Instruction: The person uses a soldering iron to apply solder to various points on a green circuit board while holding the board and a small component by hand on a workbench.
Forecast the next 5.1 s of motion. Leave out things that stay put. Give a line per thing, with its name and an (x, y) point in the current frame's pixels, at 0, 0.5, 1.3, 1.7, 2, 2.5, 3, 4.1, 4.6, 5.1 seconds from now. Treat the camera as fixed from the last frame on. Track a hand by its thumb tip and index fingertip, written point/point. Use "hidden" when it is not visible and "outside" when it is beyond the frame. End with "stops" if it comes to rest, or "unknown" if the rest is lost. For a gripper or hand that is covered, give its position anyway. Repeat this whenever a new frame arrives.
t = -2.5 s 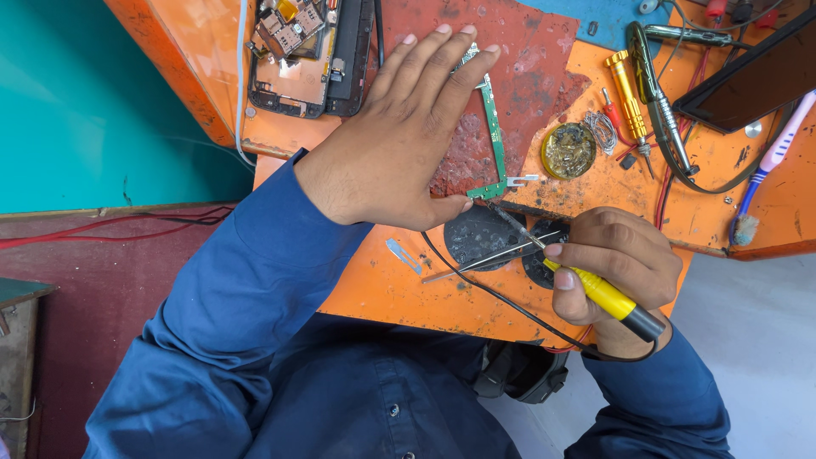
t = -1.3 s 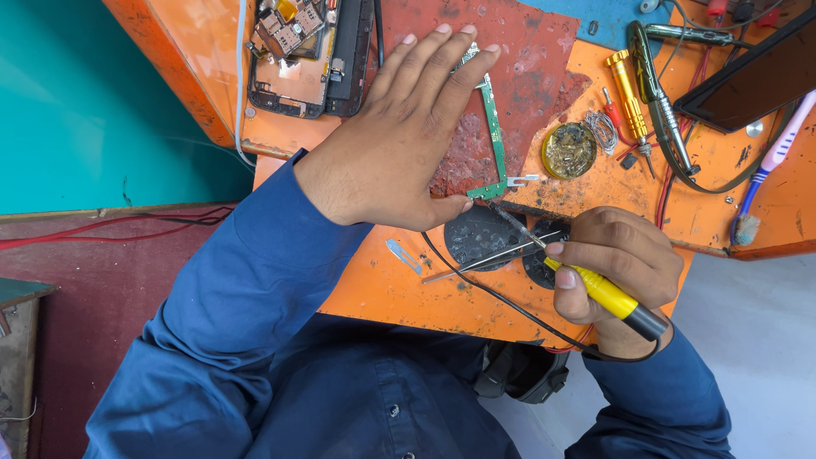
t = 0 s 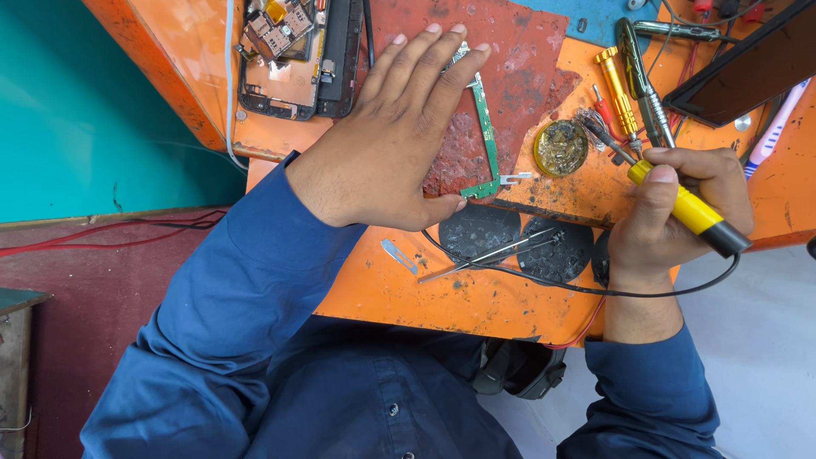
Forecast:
yellow-handled soldering iron: (673, 198) (673, 197) (686, 192) (615, 223) (599, 228) stops
right hand: (662, 164)/(657, 163) (662, 159)/(655, 163) (698, 179)/(678, 173) (636, 207)/(612, 195) (592, 215)/(584, 200) (585, 216)/(582, 199) stops

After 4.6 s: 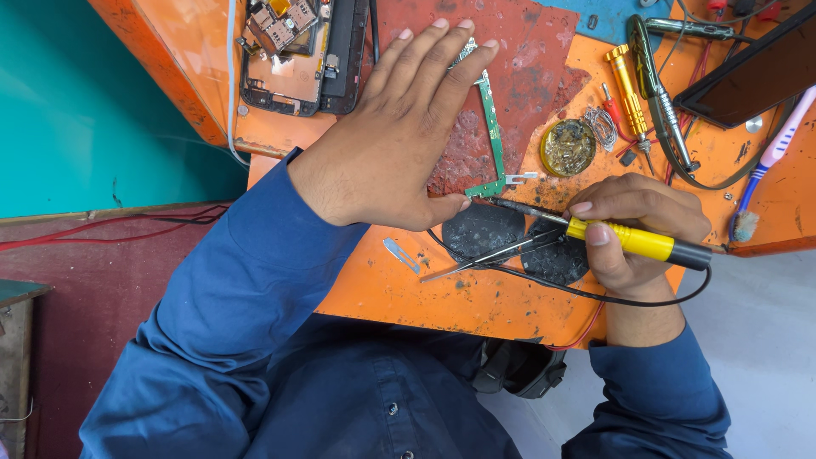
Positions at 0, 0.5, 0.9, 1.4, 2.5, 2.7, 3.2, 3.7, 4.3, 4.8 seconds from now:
right hand: (592, 220)/(588, 202) (591, 220)/(587, 202) (585, 220)/(584, 200) (579, 222)/(578, 204) (575, 223)/(575, 205) (579, 226)/(579, 208) (575, 224)/(574, 208) (585, 223)/(584, 205) stops

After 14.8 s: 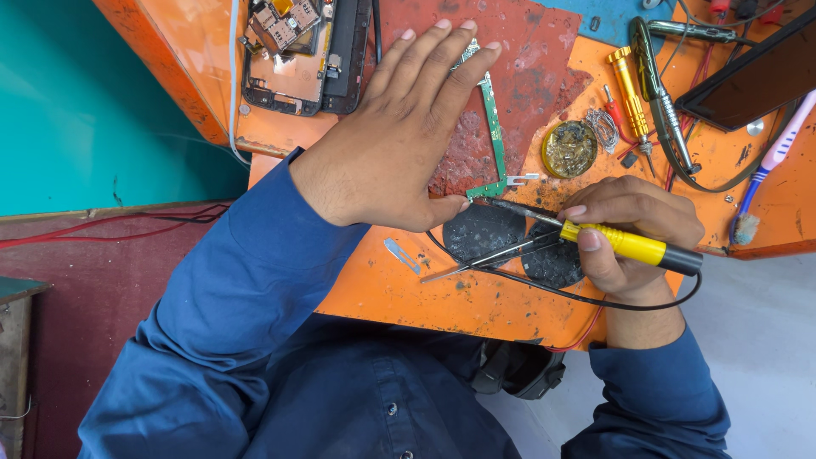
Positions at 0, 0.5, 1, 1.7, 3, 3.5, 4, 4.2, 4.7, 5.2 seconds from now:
yellow-handled soldering iron: (597, 237) (623, 239) (658, 212) (620, 211) (577, 242) stops
green circuit board: (490, 106) (489, 108) (495, 107) (473, 88) stops
left hand: (458, 202)/(487, 49) (457, 202)/(486, 49) (470, 202)/(486, 47) (475, 175)/(487, 51) (461, 173)/(489, 148) (459, 172)/(490, 150) (460, 172)/(490, 146) stops
right hand: (580, 225)/(580, 205) (623, 229)/(616, 213) (654, 183)/(654, 184) (604, 224)/(618, 184) (553, 223)/(557, 204) stops

